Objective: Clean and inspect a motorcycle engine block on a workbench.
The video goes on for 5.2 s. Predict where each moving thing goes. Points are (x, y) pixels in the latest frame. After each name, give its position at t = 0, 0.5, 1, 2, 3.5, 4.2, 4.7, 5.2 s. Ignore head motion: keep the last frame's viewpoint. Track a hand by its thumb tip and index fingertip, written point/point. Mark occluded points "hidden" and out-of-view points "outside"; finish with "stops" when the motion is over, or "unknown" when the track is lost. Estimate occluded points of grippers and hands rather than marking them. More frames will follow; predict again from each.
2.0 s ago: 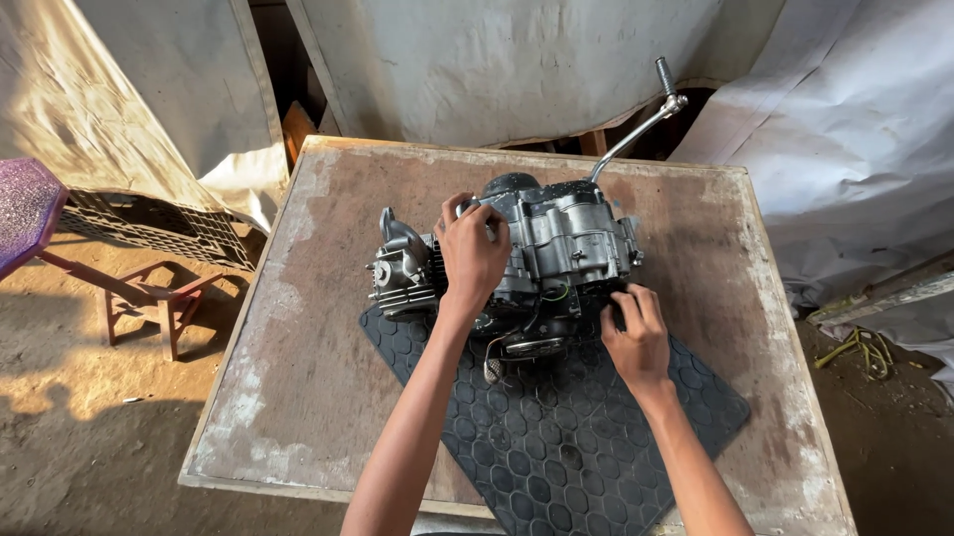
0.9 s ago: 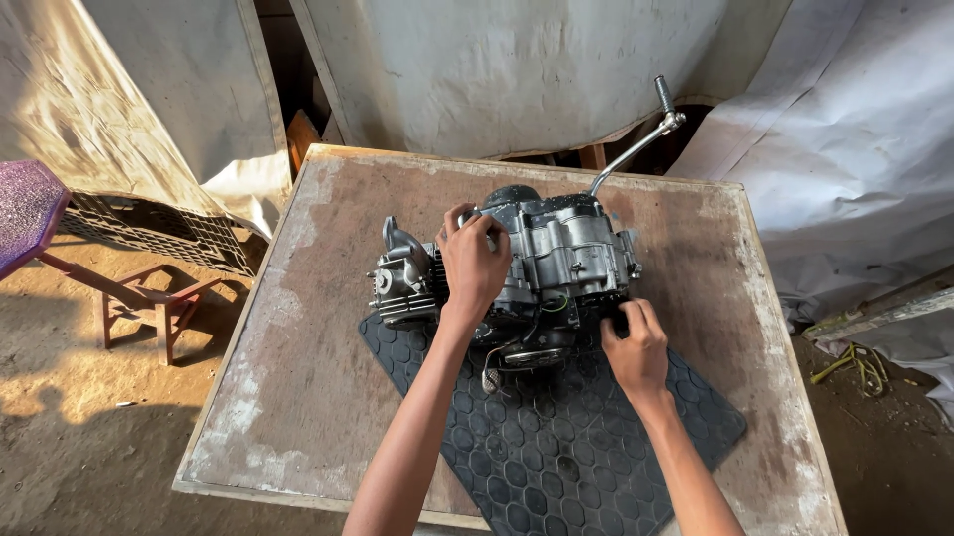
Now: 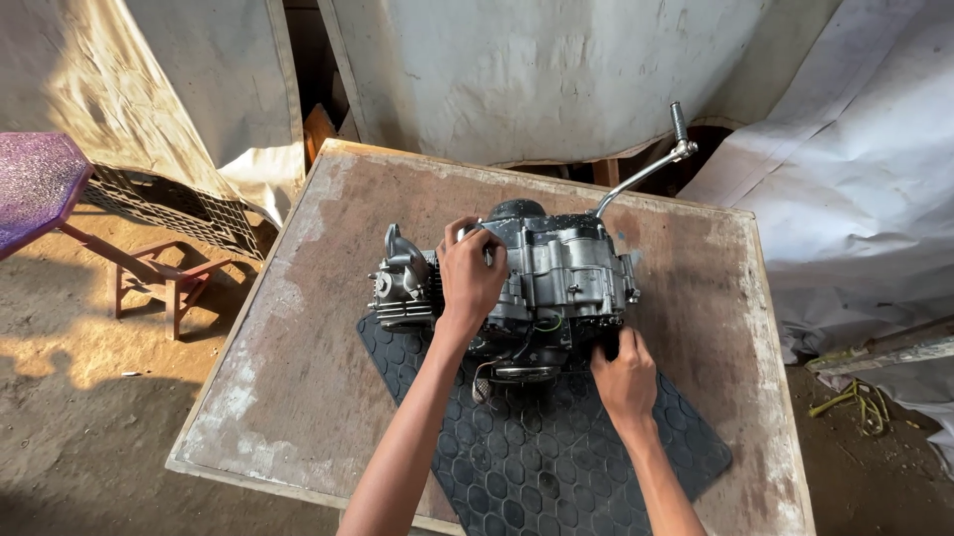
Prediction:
dark olive sandpaper sheet: hidden hidden hidden hidden (612, 342) (577, 309) (467, 219) (480, 227)
left hand: (500, 248)/(503, 254) (498, 253)/(500, 256) (500, 248)/(503, 255) (501, 260)/(500, 264) (508, 256)/(507, 260) (568, 327)/(559, 329) (493, 243)/(478, 248) (505, 262)/(471, 217)
right hand: (604, 346)/(619, 328) (603, 351)/(615, 343) (604, 346)/(622, 326) (603, 348)/(632, 328) (628, 339)/(642, 335) (577, 313)/(592, 273) (620, 304)/(621, 293) (623, 322)/(628, 304)

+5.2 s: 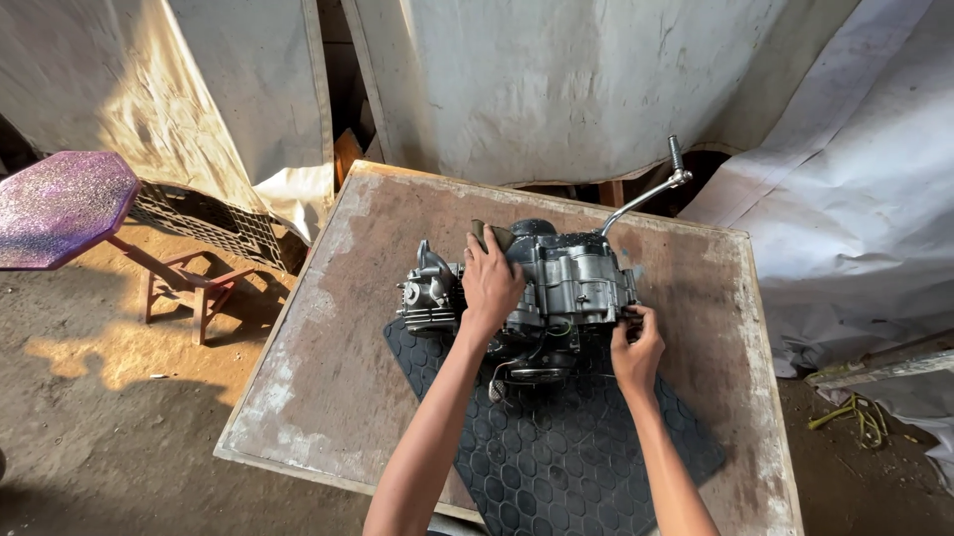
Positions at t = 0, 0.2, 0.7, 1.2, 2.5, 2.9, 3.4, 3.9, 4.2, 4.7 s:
dark olive sandpaper sheet: (493, 238) (490, 247) (486, 234) (484, 231) (484, 231) (511, 247) (529, 273) (503, 221) (485, 251) (461, 261)
left hand: (516, 270)/(485, 230) (509, 282)/(496, 242) (517, 278)/(500, 236) (524, 277)/(500, 231) (502, 237)/(486, 247) (517, 253)/(509, 256) (533, 287)/(523, 267) (500, 232)/(496, 211) (481, 277)/(473, 242) (469, 280)/(478, 285)

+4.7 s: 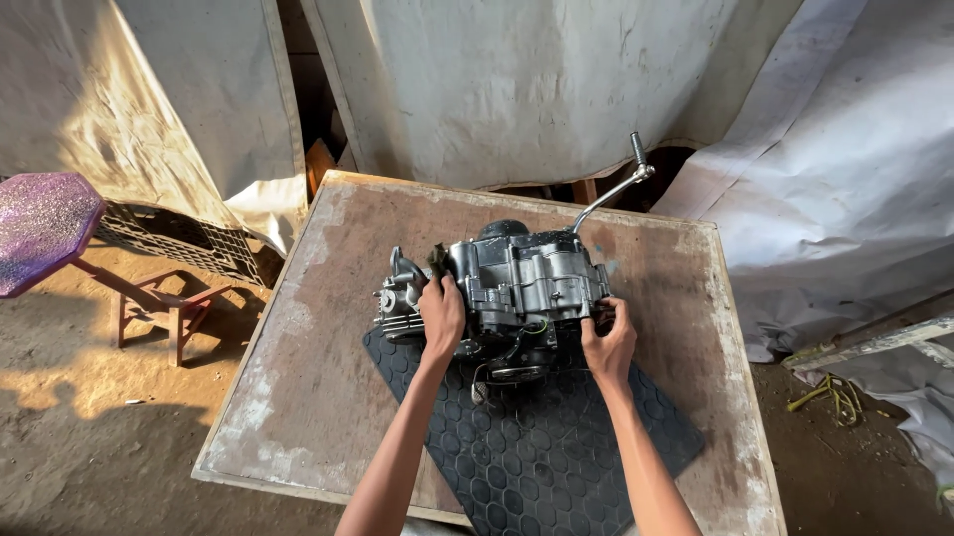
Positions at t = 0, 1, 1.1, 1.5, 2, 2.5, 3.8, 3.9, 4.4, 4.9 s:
dark olive sandpaper sheet: (438, 262) (438, 259) (440, 256) (435, 260) (471, 260) (506, 294) (495, 290) (492, 282) (488, 295) (493, 294)
left hand: (446, 281)/(456, 285) (444, 273)/(454, 287) (446, 269)/(456, 279) (447, 278)/(456, 288) (482, 295)/(482, 266) (513, 323)/(514, 290) (507, 317)/(510, 309) (510, 313)/(514, 307) (489, 314)/(489, 305) (509, 321)/(505, 314)

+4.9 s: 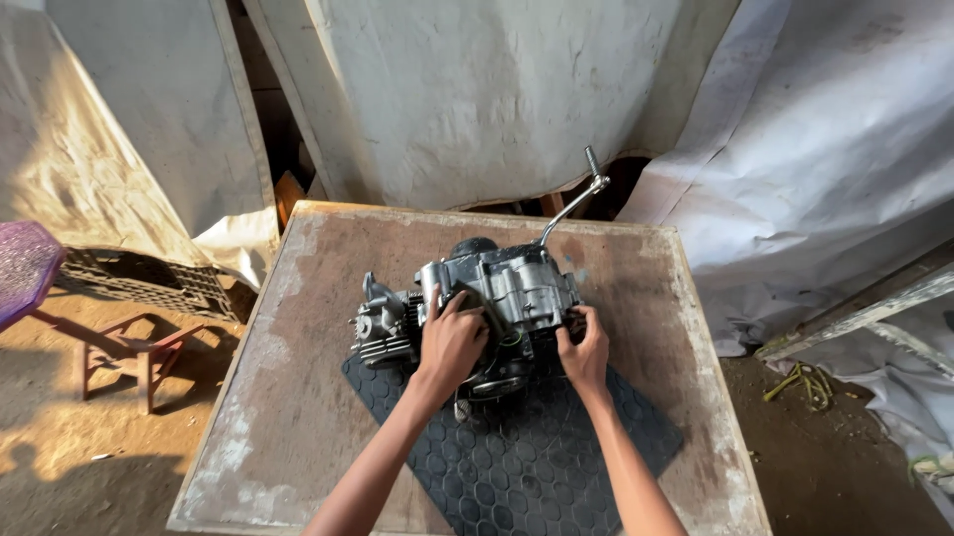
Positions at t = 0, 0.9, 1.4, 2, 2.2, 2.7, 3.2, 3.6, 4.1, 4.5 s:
left hand: (488, 332)/(484, 325) (471, 334)/(452, 282) (493, 334)/(473, 286) (462, 336)/(416, 279) (479, 335)/(440, 276) (482, 334)/(438, 270) (491, 331)/(482, 251) (472, 321)/(428, 251) (491, 322)/(471, 258) (471, 307)/(431, 260)

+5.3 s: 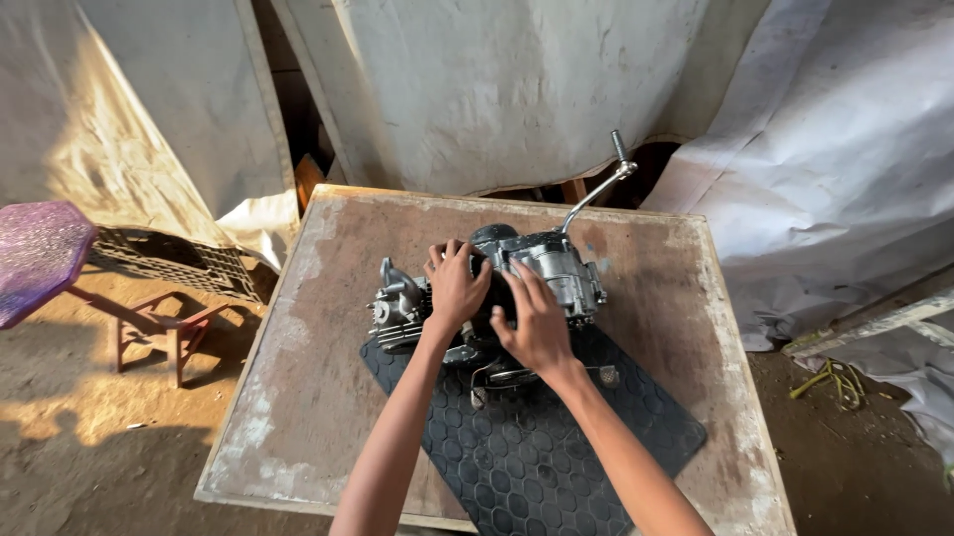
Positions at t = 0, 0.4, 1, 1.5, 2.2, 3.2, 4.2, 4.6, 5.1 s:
left hand: (487, 263)/(481, 261) (469, 254)/(468, 247) (461, 250)/(469, 252) stops
right hand: (498, 311)/(502, 274) (462, 324)/(478, 280) (460, 324)/(484, 274) (457, 336)/(486, 278) (460, 338)/(478, 271) (450, 365)/(479, 298) (463, 362)/(485, 290) (458, 372)/(478, 305) (470, 351)/(484, 278)

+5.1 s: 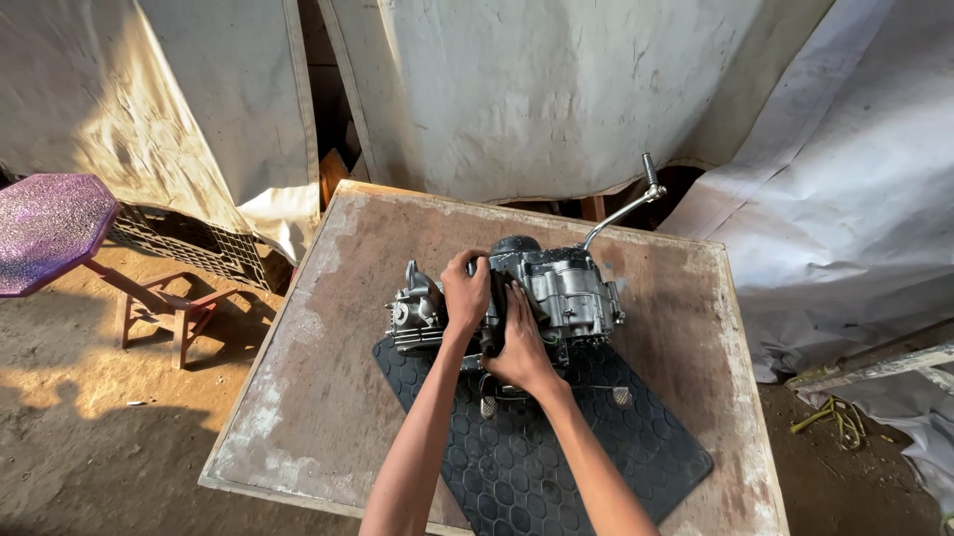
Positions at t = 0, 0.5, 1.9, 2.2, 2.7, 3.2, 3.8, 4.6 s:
right hand: (487, 359)/(505, 287) (483, 374)/(505, 301) (477, 370)/(510, 320) (479, 308)/(500, 281) (476, 333)/(502, 299) (479, 348)/(501, 304) (475, 327)/(499, 277) (480, 336)/(501, 281)

